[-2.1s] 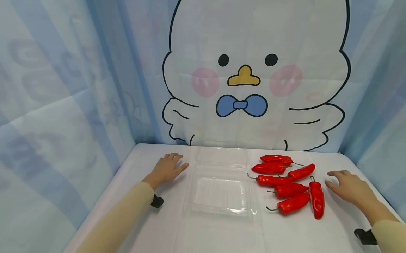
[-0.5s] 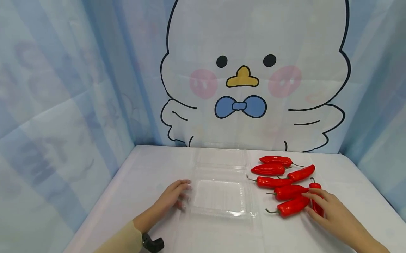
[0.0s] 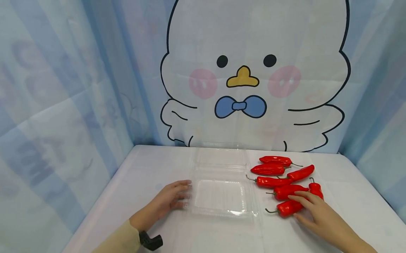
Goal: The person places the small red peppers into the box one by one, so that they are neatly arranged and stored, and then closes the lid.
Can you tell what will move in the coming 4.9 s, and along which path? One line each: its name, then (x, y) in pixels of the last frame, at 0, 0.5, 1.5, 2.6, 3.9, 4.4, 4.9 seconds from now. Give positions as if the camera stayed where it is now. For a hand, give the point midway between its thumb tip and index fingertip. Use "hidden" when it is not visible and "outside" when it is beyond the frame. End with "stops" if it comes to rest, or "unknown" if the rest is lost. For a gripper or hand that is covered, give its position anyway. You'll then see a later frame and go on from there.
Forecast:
small red pepper: (291, 207) (290, 208) (288, 208) (279, 195) (254, 190) (239, 192) (226, 194)
right hand: (292, 209) (286, 211) (283, 211) (275, 196) (248, 189) (235, 190) (222, 193)

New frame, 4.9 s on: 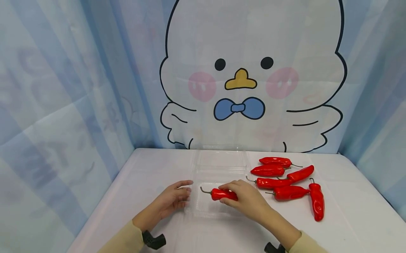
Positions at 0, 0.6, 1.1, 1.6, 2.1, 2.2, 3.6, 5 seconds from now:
small red pepper: (226, 196) (218, 201) (223, 203) (225, 208) (225, 209) (225, 209) (230, 211) (230, 211)
right hand: (222, 195) (215, 200) (220, 204) (221, 206) (221, 207) (221, 206) (228, 201) (258, 184)

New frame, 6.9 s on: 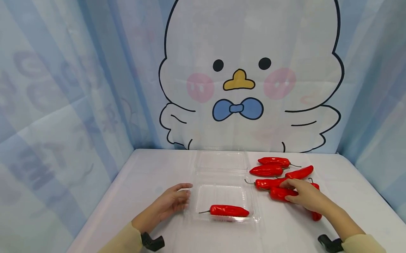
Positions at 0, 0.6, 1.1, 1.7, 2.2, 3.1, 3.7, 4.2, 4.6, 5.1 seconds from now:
small red pepper: (285, 195) (285, 196) (285, 191) (274, 186) (261, 182) (236, 186) (229, 194) (227, 198) (228, 200) (230, 201)
right hand: (283, 193) (282, 193) (281, 188) (271, 182) (258, 178) (234, 183) (227, 191) (227, 195) stops

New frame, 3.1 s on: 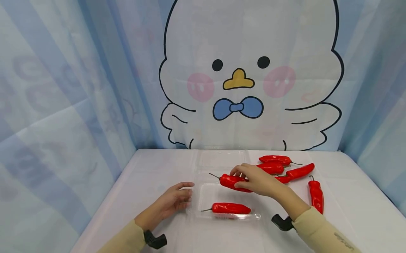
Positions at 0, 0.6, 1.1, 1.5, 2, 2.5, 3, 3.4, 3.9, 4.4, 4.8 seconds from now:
small red pepper: (236, 183) (229, 192) (228, 196) (228, 198) stops
right hand: (235, 181) (228, 190) (228, 194) (229, 194) (230, 193) (232, 191) (235, 186) (238, 182) (245, 172) (256, 169) (264, 173)

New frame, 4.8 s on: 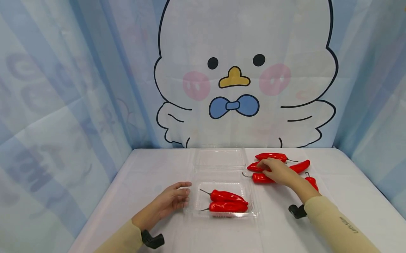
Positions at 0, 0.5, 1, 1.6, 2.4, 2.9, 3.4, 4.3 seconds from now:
small red pepper: (266, 179) (268, 181) (270, 183) (270, 184) (270, 188) (271, 185) (270, 182) (263, 177)
right hand: (260, 171) (264, 175) (268, 181) (266, 180) (267, 181) (268, 177) (267, 175) (261, 170)

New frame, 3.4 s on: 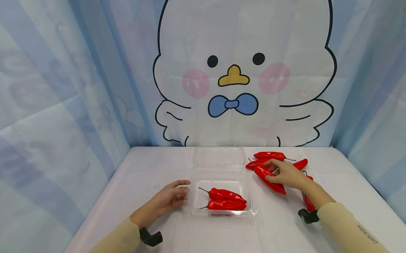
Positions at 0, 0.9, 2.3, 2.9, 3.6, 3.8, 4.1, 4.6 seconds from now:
small red pepper: (269, 180) (262, 175) (244, 178) (237, 178) (229, 179) (228, 181) (228, 182) (227, 185)
right hand: (266, 173) (259, 168) (241, 173) (234, 173) (227, 175) (225, 177) (224, 179) (224, 182)

